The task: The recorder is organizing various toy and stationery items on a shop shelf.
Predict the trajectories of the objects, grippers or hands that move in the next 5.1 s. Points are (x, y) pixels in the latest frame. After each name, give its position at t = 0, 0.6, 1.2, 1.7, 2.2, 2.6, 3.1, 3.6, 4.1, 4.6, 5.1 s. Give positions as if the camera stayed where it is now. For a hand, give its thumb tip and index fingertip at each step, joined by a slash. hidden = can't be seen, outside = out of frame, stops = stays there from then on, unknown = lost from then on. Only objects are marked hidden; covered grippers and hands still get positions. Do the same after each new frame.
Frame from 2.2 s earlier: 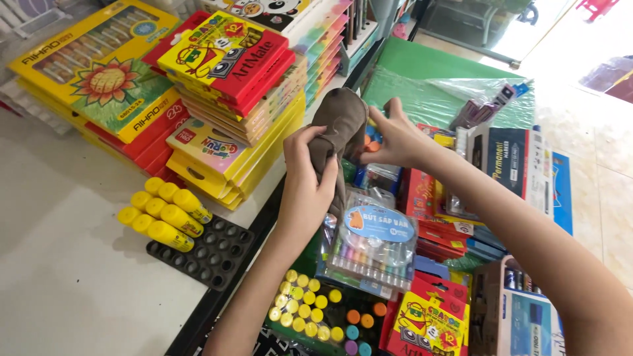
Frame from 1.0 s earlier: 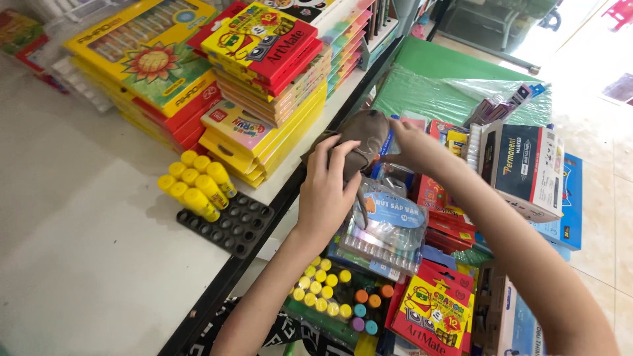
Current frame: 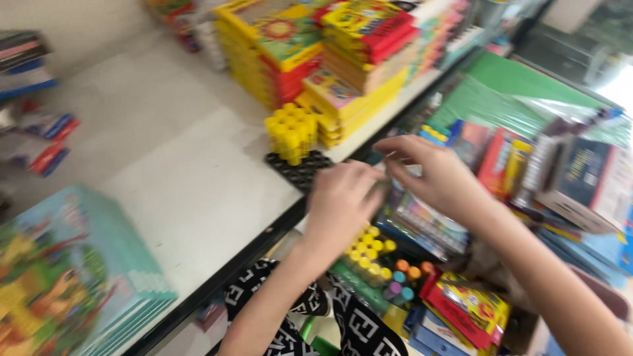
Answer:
gray-brown cloth: (494, 263) (494, 263) (494, 263) (494, 263) (494, 263) (494, 263) (494, 263) (494, 263) (494, 263) (494, 263) (484, 222)
black tray of yellow glue sticks: (297, 150) (284, 149) (347, 172) (486, 103) (483, 78) (497, 76) (499, 87) (487, 108) (489, 112) (504, 124) (504, 124)
left hand: (382, 192)/(379, 180) (286, 165)/(248, 118) (342, 182)/(327, 140) (446, 124)/(440, 97) (449, 108)/(448, 86) (473, 93)/(463, 71) (470, 96)/(465, 70) (456, 116)/(469, 96) (473, 118)/(480, 104) (472, 162)/(471, 153) (460, 220)/(468, 212)
right hand: (387, 167)/(380, 147) (291, 162)/(300, 132) (347, 180)/(356, 123) (496, 105)/(527, 67) (486, 83)/(517, 53) (509, 69)/(540, 57) (512, 82)/(550, 80) (509, 91)/(521, 104) (513, 114)/(515, 107) (512, 183)/(514, 168) (475, 257)/(489, 227)

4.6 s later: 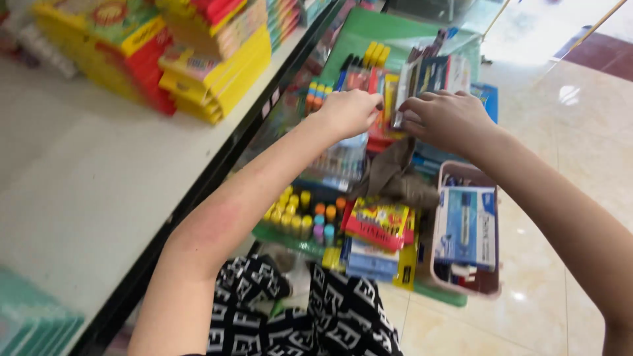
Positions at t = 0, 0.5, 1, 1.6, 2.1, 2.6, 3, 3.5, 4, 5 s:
gray-brown cloth: (396, 178) (395, 167) (398, 157) (464, 149) (462, 170) (466, 176) (440, 167) (382, 152) (398, 161) (415, 176)
clear crayon pack with blue label: (341, 153) (341, 153) (341, 153) (341, 153) (341, 153) (341, 153) (346, 136) (345, 128) (355, 128) (343, 130)
red and yellow ArtMate crayon box: (380, 222) (380, 222) (380, 222) (380, 222) (384, 214) (381, 216) (366, 216) stops
left hand: (374, 115)/(373, 108) (373, 171)/(379, 162) (366, 181)/(374, 168) (364, 194)/(373, 184) (381, 250)/(399, 215) (390, 245)/(388, 210) (336, 146)/(328, 127) (333, 142)/(303, 107) (343, 148)/(333, 122) (319, 134)/(306, 118)
right hand: (407, 125)/(407, 112) (390, 200)/(397, 170) (395, 187)/(401, 161) (477, 182)/(487, 156) (470, 202)/(480, 187) (473, 205)/(484, 190) (452, 187)/(472, 165) (381, 159)/(396, 145) (405, 165)/(419, 150) (434, 175)/(447, 158)

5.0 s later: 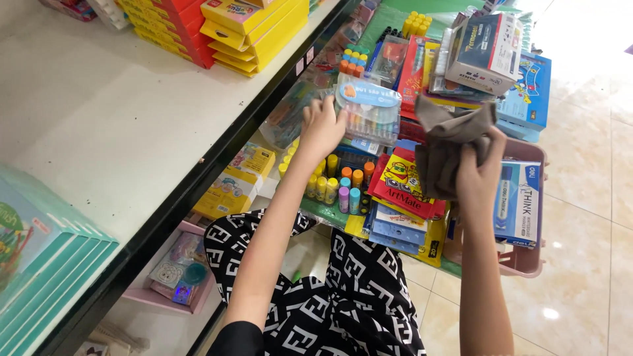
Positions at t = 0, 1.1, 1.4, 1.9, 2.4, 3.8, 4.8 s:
gray-brown cloth: (452, 143) (432, 148) stops
blue and white Deli Think marker box: (512, 202) (512, 202) (512, 202) (505, 189) (507, 188) (553, 155) (519, 181)
left hand: (346, 111)/(332, 97) (448, 87)/(441, 69) (465, 64)/(443, 44) (485, 174)/(491, 161) (480, 201)/(486, 175) (488, 169)/(499, 129) (513, 222)/(505, 174)
right hand: (471, 144)/(485, 125) (499, 116)/(502, 101) (492, 72)/(497, 65) (508, 184)/(529, 164) (524, 194)/(545, 175) (610, 185)/(630, 167) (570, 202)/(574, 204)

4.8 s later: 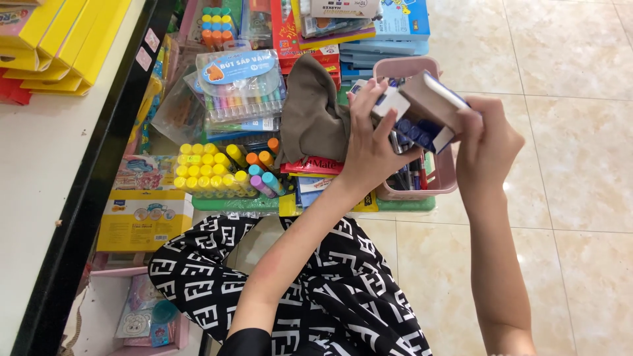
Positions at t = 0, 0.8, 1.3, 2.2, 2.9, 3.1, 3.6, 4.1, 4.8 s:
blue and white Deli Think marker box: (410, 109) (390, 94) (395, 101) (446, 135) (471, 133) (470, 137) (470, 129) (455, 123) (489, 98)
bunch of blue and silver markers: (419, 132) (407, 123) (387, 112) hidden hidden hidden (402, 117) (396, 112) (399, 118)
left hand: (423, 146)/(394, 109) (398, 130)/(414, 93) (391, 133)/(355, 68) (416, 138)/(382, 95) (420, 154)/(400, 124) (418, 155)/(400, 124) (418, 154)/(397, 124) (419, 134)/(409, 121) (381, 114)/(389, 97)
right hand: (463, 109)/(467, 109) (434, 106)/(458, 67) (422, 138)/(436, 91) (487, 129)/(485, 93) (472, 113)/(462, 96) (472, 110)/(463, 96) (485, 101)/(487, 90) (486, 83)/(472, 90) (538, 99)/(567, 68)

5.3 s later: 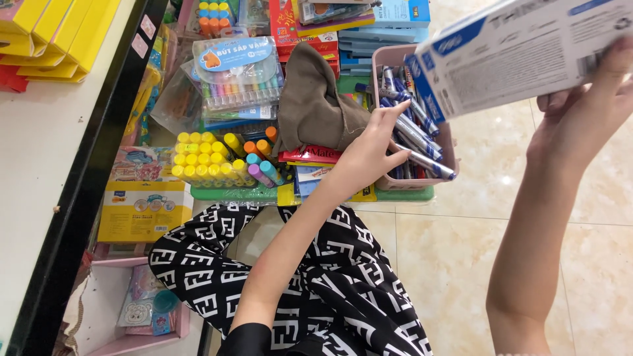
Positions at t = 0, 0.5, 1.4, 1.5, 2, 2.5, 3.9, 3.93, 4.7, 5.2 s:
blue and white Deli Think marker box: (519, 54) (466, 67) (506, 170) (506, 194) (464, 242) (430, 252) (400, 239) stops
bunch of blue and silver markers: (415, 136) (415, 136) (415, 136) (415, 136) (415, 136) (415, 136) (378, 118) (381, 115) (390, 140) (393, 140)
left hand: (407, 152)/(408, 101) (393, 122)/(383, 116) (440, 200)/(456, 165) (433, 219)/(463, 183) (451, 228)/(465, 206) (425, 257)/(434, 228) (365, 114)/(375, 88) (367, 112)/(376, 88) (346, 106)/(358, 82) (381, 133)/(397, 129)
right hand: (612, 64)/(574, 68) (524, 94)/(517, 76) (553, 178)/(526, 159) (556, 200)/(531, 182) (500, 247)/(493, 236) (451, 271)/(467, 272) (376, 145)/(389, 91) (379, 140)/(395, 90) (396, 96)/(397, 94) (398, 89)/(394, 76)

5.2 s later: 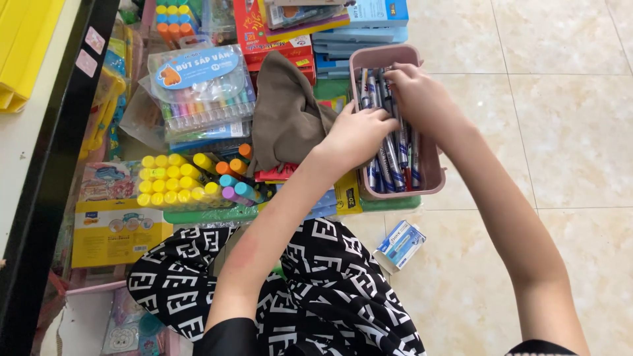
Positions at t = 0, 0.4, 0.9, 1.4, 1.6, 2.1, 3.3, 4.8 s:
left hand: (378, 133)/(394, 128) (367, 120)/(374, 99) (359, 112)/(360, 82) (362, 110)/(362, 82) (359, 112)/(361, 80) (360, 108)/(361, 76) (362, 109)/(364, 77) (365, 107)/(367, 75)
right hand: (393, 87)/(388, 74) (390, 85)/(388, 83) (382, 85)/(387, 77) (389, 77)/(392, 80) (386, 85)/(387, 85) (378, 101)/(407, 96) (375, 85)/(365, 76) (393, 114)/(389, 92)

